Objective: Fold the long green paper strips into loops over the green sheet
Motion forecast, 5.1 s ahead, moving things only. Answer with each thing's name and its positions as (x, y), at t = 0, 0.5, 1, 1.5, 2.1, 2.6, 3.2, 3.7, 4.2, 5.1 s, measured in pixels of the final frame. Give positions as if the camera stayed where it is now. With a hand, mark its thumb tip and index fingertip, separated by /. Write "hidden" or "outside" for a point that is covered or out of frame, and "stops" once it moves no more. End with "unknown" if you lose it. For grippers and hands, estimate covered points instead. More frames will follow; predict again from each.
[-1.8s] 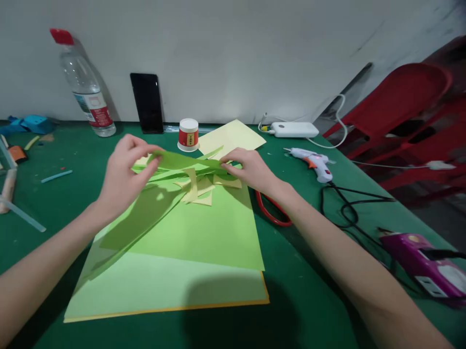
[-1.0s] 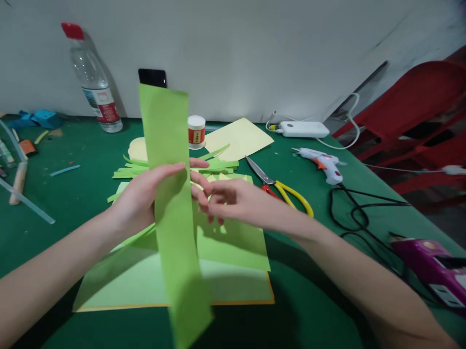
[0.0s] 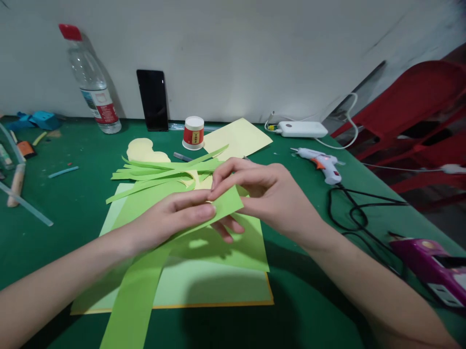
long wide green paper strip: (154, 258) (151, 252) (155, 265) (155, 263) (157, 264) (173, 258) (166, 275) (156, 283) (156, 272) (161, 270)
left hand: (225, 209)/(244, 212) (214, 193)/(220, 200) (218, 211)/(209, 209) (216, 214)/(207, 217) (214, 216)/(211, 214) (210, 207)/(201, 222) (219, 245)/(207, 256) (217, 242)/(209, 257) (214, 233)/(201, 245) (217, 234)/(203, 251)
right hand: (222, 203)/(213, 207) (235, 167)/(233, 177) (215, 213)/(223, 224) (214, 216)/(222, 227) (221, 213)/(230, 222) (223, 203)/(238, 204) (217, 230)/(222, 241) (240, 201)/(243, 208) (257, 178)/(257, 184) (230, 222)/(226, 231)

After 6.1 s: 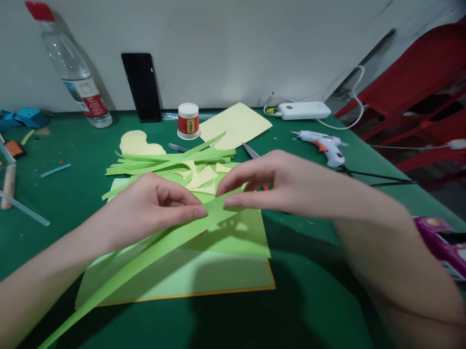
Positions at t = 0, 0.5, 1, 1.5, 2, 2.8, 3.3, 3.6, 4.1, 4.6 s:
long wide green paper strip: (155, 252) (168, 259) (188, 244) (176, 252) (187, 239) (187, 247) (232, 214) (223, 212) (238, 221) (250, 209)
left hand: (206, 213)/(199, 227) (215, 212)/(205, 235) (209, 223)/(198, 239) (203, 222)/(200, 237) (213, 227)/(201, 240) (211, 230)/(191, 247) (209, 226)/(194, 238) (205, 221)/(190, 236) (206, 225)/(192, 238) (203, 220)/(186, 231)
right hand: (228, 199)/(225, 205) (218, 207)/(226, 211) (259, 180)/(269, 186) (225, 211)/(221, 211) (217, 224)/(224, 240) (227, 222)/(234, 232) (257, 211)/(273, 229) (223, 216)/(223, 219) (221, 219)/(225, 230) (240, 207)/(248, 217)

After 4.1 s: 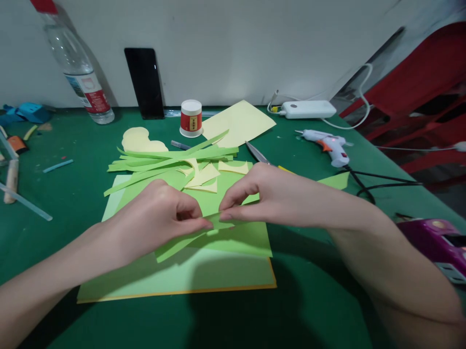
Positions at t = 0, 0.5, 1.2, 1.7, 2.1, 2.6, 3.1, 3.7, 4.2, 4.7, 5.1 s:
long wide green paper strip: (240, 220) (253, 208) (251, 225) (251, 214) (236, 207) (227, 227) (221, 212) (204, 224) (191, 225) (186, 202) (182, 211)
left hand: (208, 223)/(193, 236) (204, 218)/(186, 229) (217, 229)/(198, 247) (205, 218)/(190, 231) unknown
right hand: (222, 218)/(227, 229) (242, 206)/(250, 216) (219, 223)/(214, 232) (234, 206)/(233, 214) (243, 202)/(242, 208) (217, 217)/(213, 224) (250, 203)/(253, 211) (236, 221)/(233, 229) (234, 218)/(238, 227) (249, 171)/(248, 179) (219, 205)/(215, 214)

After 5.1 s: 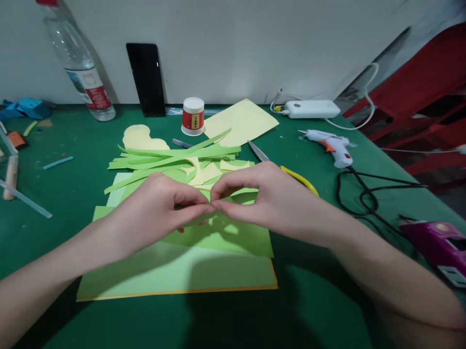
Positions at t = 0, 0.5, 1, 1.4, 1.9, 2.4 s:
long wide green paper strip: (184, 209) (188, 207) (204, 205) (196, 195) (183, 211) (184, 189)
left hand: (210, 213)/(201, 228) (210, 213)/(206, 231) (204, 210)/(197, 228) (194, 198)/(182, 219) (204, 214)/(193, 236) (184, 197)/(176, 212)
right hand: (222, 204)/(218, 213) (222, 203)/(218, 212) (250, 187)/(249, 198) (271, 152)/(270, 158) (214, 207)/(209, 215) (268, 162)/(271, 171)

